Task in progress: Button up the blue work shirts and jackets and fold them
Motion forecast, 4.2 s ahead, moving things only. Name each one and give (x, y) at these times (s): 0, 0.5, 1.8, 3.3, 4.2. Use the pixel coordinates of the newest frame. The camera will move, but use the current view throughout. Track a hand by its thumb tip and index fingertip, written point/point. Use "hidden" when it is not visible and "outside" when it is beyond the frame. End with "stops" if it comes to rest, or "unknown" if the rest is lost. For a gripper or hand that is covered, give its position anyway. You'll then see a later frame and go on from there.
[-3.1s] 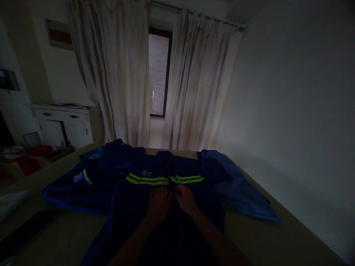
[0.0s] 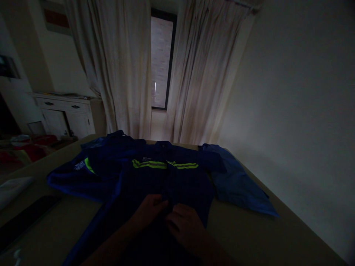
left hand: (170, 201)/(162, 209) (171, 204)/(163, 212) (169, 202)/(160, 211) (167, 214)/(159, 219) (168, 212)/(159, 217)

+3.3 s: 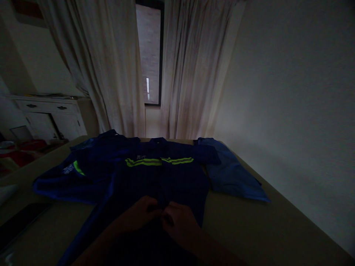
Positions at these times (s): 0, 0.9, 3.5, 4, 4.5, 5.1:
navy work shirt with two neon green chest stripes: (162, 191) (162, 190) (174, 200) (169, 199) (165, 197) (164, 192)
left hand: (162, 209)/(155, 215) (164, 207)/(155, 214) (187, 244)/(193, 240) unknown

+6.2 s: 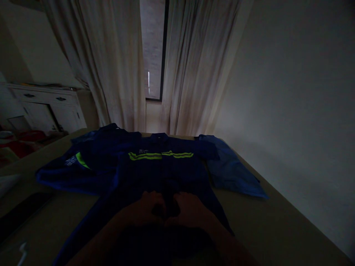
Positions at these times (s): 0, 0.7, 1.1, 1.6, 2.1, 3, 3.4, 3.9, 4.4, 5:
left hand: (162, 224)/(164, 215) (161, 204)/(168, 198) (161, 207)/(167, 205) (161, 207)/(166, 207) (162, 208)/(166, 207) (161, 204)/(164, 206) (163, 206)/(164, 207) (162, 201)/(163, 204) (162, 205)/(164, 202) (166, 201)/(164, 203)
right hand: (165, 223)/(174, 206) (170, 205)/(173, 208) (166, 204)/(169, 203) (168, 202)/(167, 198) (170, 211)/(165, 204) (170, 205)/(167, 205) (170, 202)/(166, 201) (171, 205)/(166, 202) (169, 204)/(166, 202) (166, 207)/(166, 201)

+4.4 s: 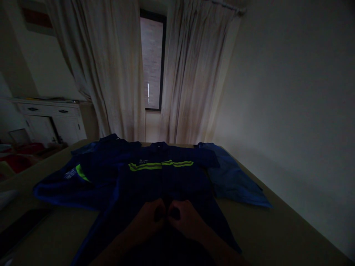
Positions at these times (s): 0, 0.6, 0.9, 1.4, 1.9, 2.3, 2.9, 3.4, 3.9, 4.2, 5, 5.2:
left hand: (162, 218)/(164, 215) (167, 214)/(165, 216) (165, 216)/(165, 214) (166, 218)/(167, 215) (164, 217)/(166, 214) (166, 217)/(165, 217) (161, 206)/(161, 196) (163, 203)/(166, 201) (162, 191)/(166, 192) (161, 188)/(166, 187) (163, 190)/(166, 189) (163, 191)/(164, 191)
right hand: (170, 217)/(167, 215) (167, 220)/(166, 214) (167, 220)/(166, 215) (168, 215)/(167, 212) (166, 211)/(168, 212) (167, 211)/(168, 212) (177, 202)/(174, 199) (169, 203)/(177, 206) (171, 193)/(171, 190) (173, 184)/(171, 187) (169, 187)/(168, 186) (165, 189)/(167, 188)

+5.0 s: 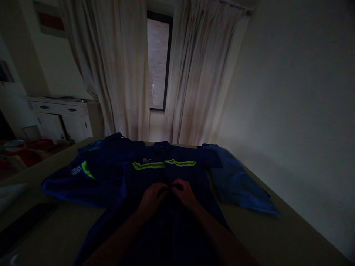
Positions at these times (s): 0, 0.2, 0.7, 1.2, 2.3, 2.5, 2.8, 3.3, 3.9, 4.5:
right hand: (171, 188)/(171, 187) (168, 190)/(169, 189) (169, 189)/(168, 192) (167, 192)/(167, 191) (166, 196)/(166, 193) (166, 195)/(166, 193) (166, 195)/(166, 193) (167, 190)/(167, 191) (167, 191)/(168, 191) (169, 188)/(167, 189)

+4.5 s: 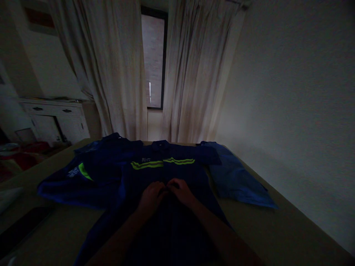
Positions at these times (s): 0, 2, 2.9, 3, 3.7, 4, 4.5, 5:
navy work shirt with two neon green chest stripes: (164, 192) (165, 208) (168, 205) stops
left hand: (165, 191)/(166, 192) outside/(165, 259) (168, 187)/(168, 194) (163, 186)/(164, 188) (166, 190)/(165, 188) stops
right hand: (168, 187)/(166, 187) (192, 232)/(195, 232) (178, 195)/(174, 191) (179, 196)/(173, 192) (169, 189)/(170, 191) (169, 188)/(169, 190) stops

